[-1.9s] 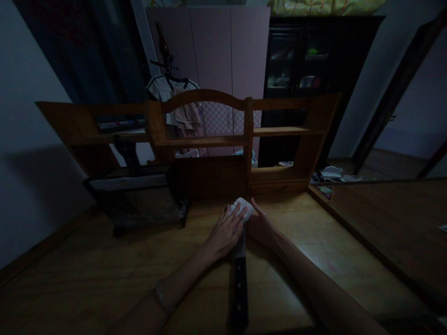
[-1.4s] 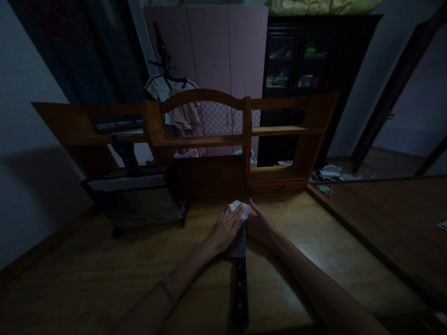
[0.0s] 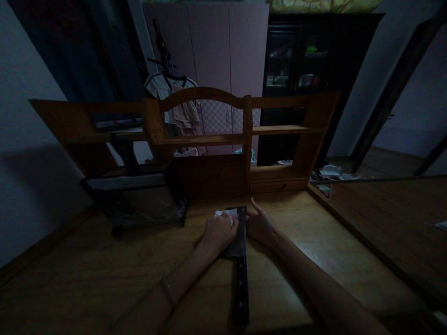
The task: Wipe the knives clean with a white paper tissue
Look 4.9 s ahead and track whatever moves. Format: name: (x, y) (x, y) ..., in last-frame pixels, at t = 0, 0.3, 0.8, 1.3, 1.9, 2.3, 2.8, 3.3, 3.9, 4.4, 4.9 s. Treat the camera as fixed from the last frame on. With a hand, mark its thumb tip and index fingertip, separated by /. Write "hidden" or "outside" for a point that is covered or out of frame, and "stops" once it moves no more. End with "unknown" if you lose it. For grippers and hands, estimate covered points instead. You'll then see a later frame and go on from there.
white paper tissue: (227, 215) (231, 218) (241, 219) (242, 222) (231, 227) (227, 216) (230, 210) (229, 209) (228, 207) (225, 208) (233, 208)
left hand: (235, 217)/(229, 221) (240, 222)/(236, 224) (244, 227)/(251, 221) (248, 226)/(250, 226) (235, 218)/(230, 227) (228, 220)/(229, 217) (239, 220)/(243, 207) unknown

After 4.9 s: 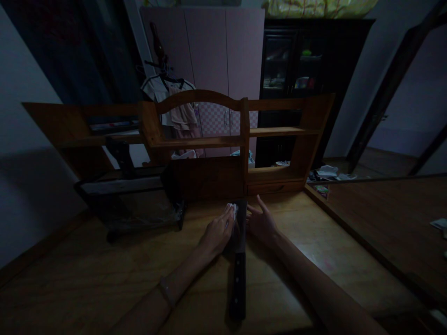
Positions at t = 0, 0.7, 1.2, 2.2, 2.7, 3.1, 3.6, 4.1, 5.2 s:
white paper tissue: (231, 210) (235, 218) (243, 219) (229, 214) (228, 219) (231, 222) (239, 224) (245, 226) (229, 224)
left hand: (233, 217)/(238, 208) (239, 223)/(245, 217) (246, 231)/(255, 220) (239, 225)/(241, 212) (237, 222)/(235, 224) (240, 225)/(236, 229) (243, 232)/(249, 227) (245, 233)/(256, 225) (243, 228)/(236, 228)

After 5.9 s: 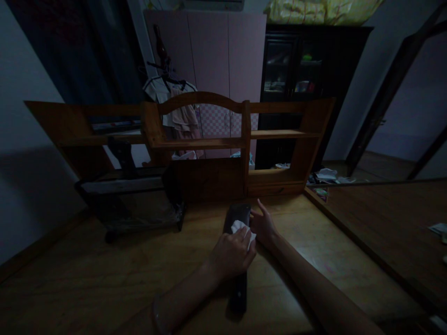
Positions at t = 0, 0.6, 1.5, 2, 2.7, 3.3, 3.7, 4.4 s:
white paper tissue: (242, 232) (224, 241) (244, 241) (230, 242) (245, 244) (253, 253) (253, 256) (252, 250)
left hand: (254, 245)/(254, 234) (249, 241)/(238, 246) (258, 255)/(256, 243) (252, 250)/(236, 241) (253, 247)/(245, 252) (260, 253)/(254, 257) (261, 252)/(254, 258) (252, 236)/(249, 244)

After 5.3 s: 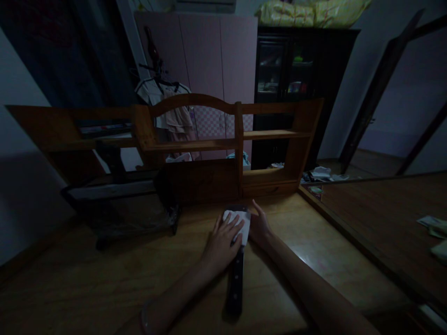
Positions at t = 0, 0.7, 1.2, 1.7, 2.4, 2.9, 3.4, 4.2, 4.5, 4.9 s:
black-handled cleaver: (237, 251) (230, 263) (230, 264) (232, 260) (233, 253) stops
white paper tissue: (237, 224) (232, 216) (233, 216) (223, 216) (224, 217) (229, 217) (238, 222) (228, 218) stops
left hand: (241, 235)/(246, 222) (231, 223)/(235, 210) (235, 227)/(241, 213) (226, 225)/(229, 212) (228, 226)/(229, 214) (233, 228)/(237, 215) (241, 236)/(247, 221) (234, 230)/(236, 215) stops
right hand: (251, 202)/(238, 209) (242, 207)/(231, 218) (241, 206)/(227, 214) (245, 203)/(235, 215) (250, 201)/(239, 211) (249, 202)/(237, 211) (249, 202)/(234, 212) (249, 203)/(238, 211) stops

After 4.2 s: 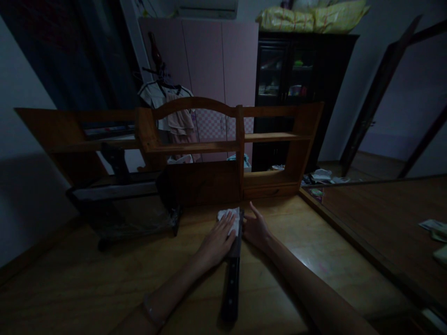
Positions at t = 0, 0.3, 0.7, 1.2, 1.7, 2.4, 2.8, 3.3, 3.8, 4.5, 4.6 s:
white paper tissue: (229, 220) (228, 220) (230, 221) (234, 224) (236, 228) (243, 235) (231, 231) (224, 232) (235, 242) (244, 251) (245, 251)
left hand: (235, 232)/(237, 217) (233, 231)/(235, 217) (234, 233)/(236, 219) (239, 237)/(243, 222) (238, 231)/(241, 229) (241, 237)/(249, 232) (230, 231)/(227, 236) (227, 236)/(227, 237) (238, 241)/(233, 249) (245, 253)/(241, 259) (246, 253)/(241, 260)

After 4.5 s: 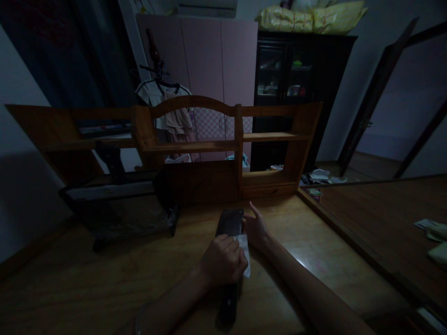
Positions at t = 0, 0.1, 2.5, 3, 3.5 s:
black-handled cleaver: (230, 253) (230, 253) (242, 241) stops
white paper tissue: (242, 251) (243, 251) (233, 226) (231, 233) (235, 236)
left hand: (243, 253)/(239, 259) (243, 254)/(239, 260) (234, 234)/(236, 223) (233, 237)/(230, 242) (243, 244)/(247, 237)
right hand: (249, 204)/(241, 215) (249, 204)/(241, 215) (265, 203)/(258, 206) stops

